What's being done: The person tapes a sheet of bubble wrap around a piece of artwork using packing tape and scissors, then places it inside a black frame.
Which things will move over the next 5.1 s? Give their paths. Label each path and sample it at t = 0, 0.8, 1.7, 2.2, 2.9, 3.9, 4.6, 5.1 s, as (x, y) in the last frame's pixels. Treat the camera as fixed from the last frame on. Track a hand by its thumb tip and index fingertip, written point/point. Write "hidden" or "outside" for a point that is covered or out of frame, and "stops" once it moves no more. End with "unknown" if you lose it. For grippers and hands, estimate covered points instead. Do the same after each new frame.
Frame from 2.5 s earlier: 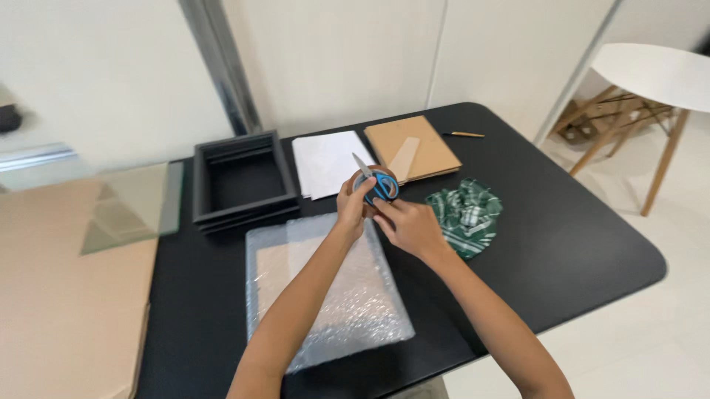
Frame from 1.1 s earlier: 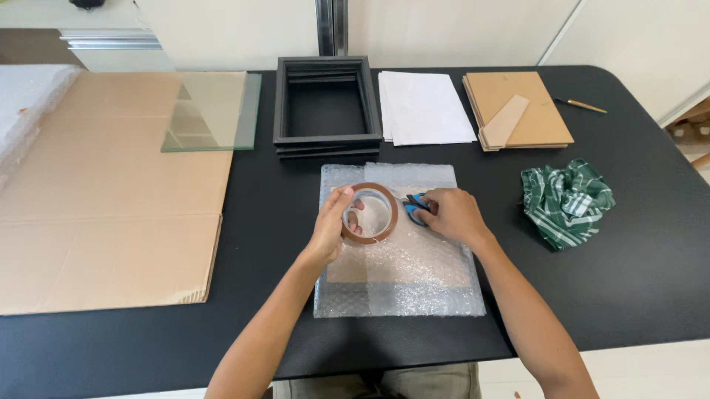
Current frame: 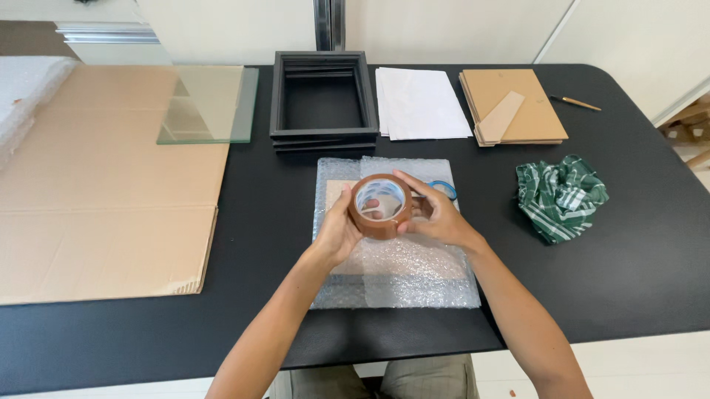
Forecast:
brown packing tape roll: (380, 205) (389, 204) (376, 196) (373, 194) (372, 194) (375, 196) (387, 209) (391, 223)
left hand: (345, 185)/(366, 186) (383, 227)/(389, 204) (394, 225)/(384, 216) (396, 222)/(384, 214) (399, 223)/(383, 222) (398, 226)/(380, 224) (400, 221)/(368, 204) (390, 207)/(392, 209)
right hand: (394, 236)/(394, 170) (392, 227)/(407, 171) (394, 215)/(398, 204) (393, 211)/(396, 200) (403, 206)/(401, 204) (404, 202)/(400, 204) (404, 207)/(405, 212) (410, 201)/(409, 205)

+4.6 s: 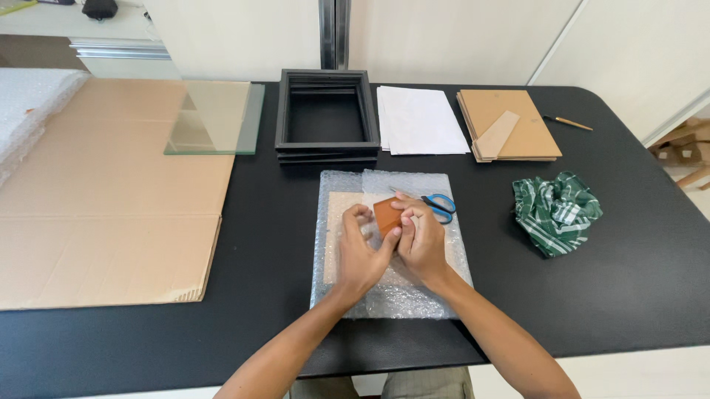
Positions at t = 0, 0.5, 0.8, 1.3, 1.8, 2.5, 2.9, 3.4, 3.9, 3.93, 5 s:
brown packing tape roll: (387, 217) (391, 231) (398, 234) (398, 231) (398, 227) (400, 233) (399, 232) (399, 234) (399, 234) (399, 234) (400, 215)
blue-handled scissors: (430, 205) (430, 205) (430, 205) (428, 205) (463, 204) (443, 213) (441, 212) (450, 206) (438, 212) (437, 215) (457, 219)
short strip of brown tape: hidden hidden hidden hidden hidden hidden hidden (396, 196) (400, 190) (400, 190) (418, 177)
left hand: (400, 230)/(368, 214) (390, 215)/(392, 217) (393, 209)/(395, 211) (399, 222)/(395, 203) (395, 220)/(397, 201) (399, 228)/(398, 205) (400, 230)/(399, 205) (399, 233)/(395, 199) (397, 230)/(396, 193) (397, 230)/(396, 193) (373, 209)/(366, 194)
right hand: (404, 215)/(404, 220) (410, 209)/(409, 214) (442, 189)/(445, 179) (433, 217)/(435, 203) (473, 211)/(466, 202) (447, 225)/(442, 216) (452, 221)/(442, 217) (455, 223)/(448, 209) (441, 218)/(448, 205) (436, 212)/(443, 197) (401, 207)/(424, 182)

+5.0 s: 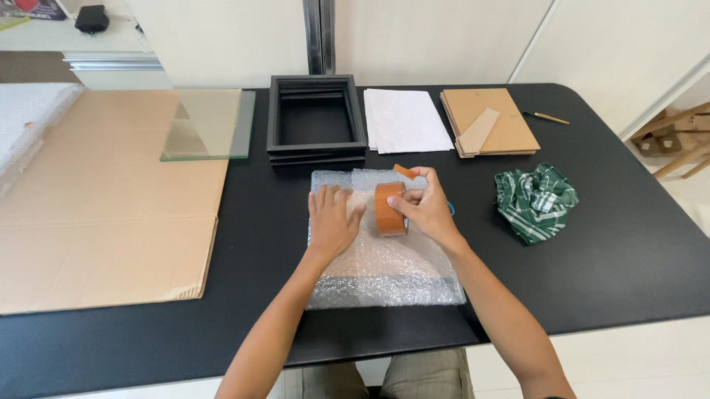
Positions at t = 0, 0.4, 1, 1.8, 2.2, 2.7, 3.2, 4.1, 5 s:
brown packing tape roll: (389, 208) (400, 190) (479, 181) (484, 196) stops
short strip of brown tape: (405, 172) (402, 160) (447, 162) (421, 186) (377, 215) (367, 227) (364, 229) (366, 229) (372, 229)
left hand: (363, 203)/(356, 190) (362, 222)/(343, 198) (371, 225)/(357, 209) (379, 226)/(368, 210) (385, 241)/(370, 213) (383, 245)/(370, 215) (380, 244)/(371, 215) (379, 235)/(370, 214) (371, 228)/(369, 217)
right hand: (390, 200)/(411, 176) (394, 190)/(411, 161) (452, 184)/(454, 162) (429, 186)/(429, 182) (393, 217)/(389, 211) (378, 231)/(376, 222) (377, 235)/(374, 227) (380, 233)/(378, 228) (374, 233)/(385, 226)

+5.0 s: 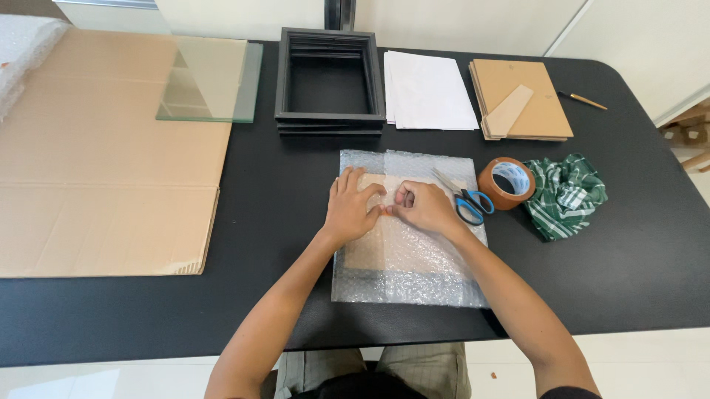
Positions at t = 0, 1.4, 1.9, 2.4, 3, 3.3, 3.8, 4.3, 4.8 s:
brown packing tape roll: (507, 183) (380, 171) (379, 184) (387, 186) (388, 186) (391, 188) (391, 188) (384, 183) (371, 191)
left hand: (383, 208)/(382, 196) (392, 195)/(380, 161) (381, 193)/(384, 176) (390, 199)/(394, 179) (392, 177)/(391, 171) (398, 174)/(394, 172) (398, 173)/(393, 172) (392, 157)/(386, 155) (377, 192)/(375, 168)
right hand: (387, 215)/(398, 207) (398, 194)/(397, 177) (394, 194)/(393, 185) (401, 182)/(398, 181) (398, 172)/(399, 174) (394, 176)/(399, 170) (394, 174)/(394, 172) (471, 178)/(478, 160) (470, 205)/(478, 195)

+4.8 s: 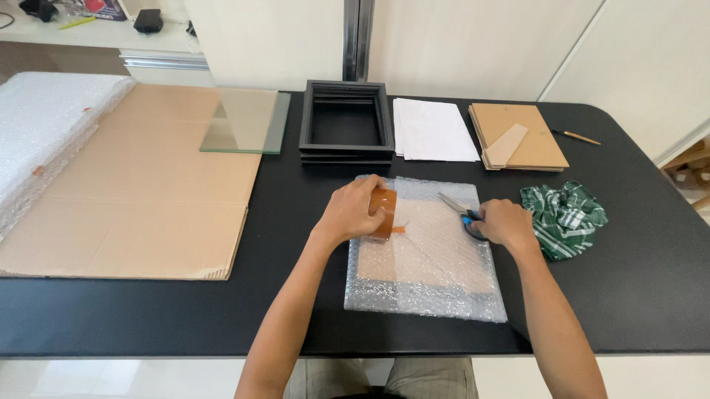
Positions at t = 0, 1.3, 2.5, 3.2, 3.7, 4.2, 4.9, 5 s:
brown packing tape roll: (380, 213) (381, 221) (380, 219) (383, 217) (379, 217) (352, 195) (315, 192) (316, 192)
blue-handled scissors: (467, 216) (418, 205) (449, 216) stops
short strip of brown tape: hidden hidden (382, 194) (382, 187) (403, 179) (381, 169) (427, 188) (427, 194)
left hand: (385, 210)/(383, 190) (384, 223)/(383, 197) (387, 224)/(389, 193) (390, 227)/(385, 181) (377, 199)/(368, 180) (352, 186)/(344, 172) (334, 199)/(338, 174) (335, 204)/(343, 178)
right hand: (473, 228)/(481, 220) (429, 219)/(424, 206) (443, 202)/(439, 185) (396, 185)/(396, 183) (396, 198)/(411, 183) (382, 182)/(388, 174) (429, 198)/(430, 189) (435, 206)/(434, 193)

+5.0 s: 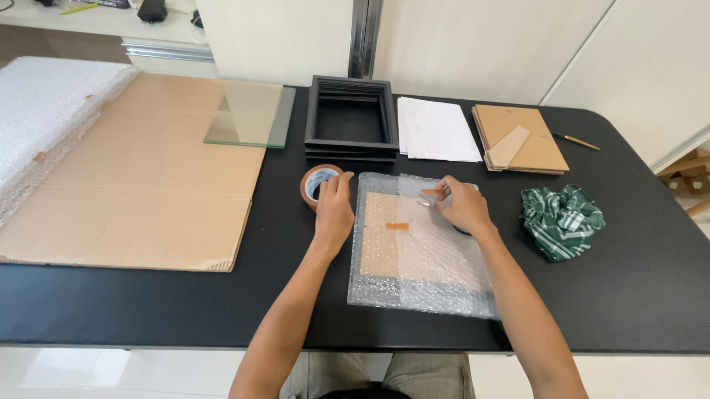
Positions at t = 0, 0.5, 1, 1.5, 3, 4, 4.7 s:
brown packing tape roll: (323, 186) (330, 192) (330, 192) (330, 192) (330, 192) (330, 192) (351, 186)
short strip of brown tape: (432, 192) (442, 186) (401, 252) (389, 269) (394, 275) stops
left hand: (340, 199)/(349, 173) (408, 236)/(404, 216) (376, 242)/(392, 229) (392, 288)/(408, 253) (391, 272)/(394, 266) (395, 237)/(403, 226) (358, 198)/(350, 189)
right hand: (439, 203)/(438, 191) (447, 204)/(448, 190) (417, 250)/(412, 248) (403, 271)/(399, 267) (404, 275)/(405, 275) (416, 238)/(411, 232) (387, 204)/(381, 185)

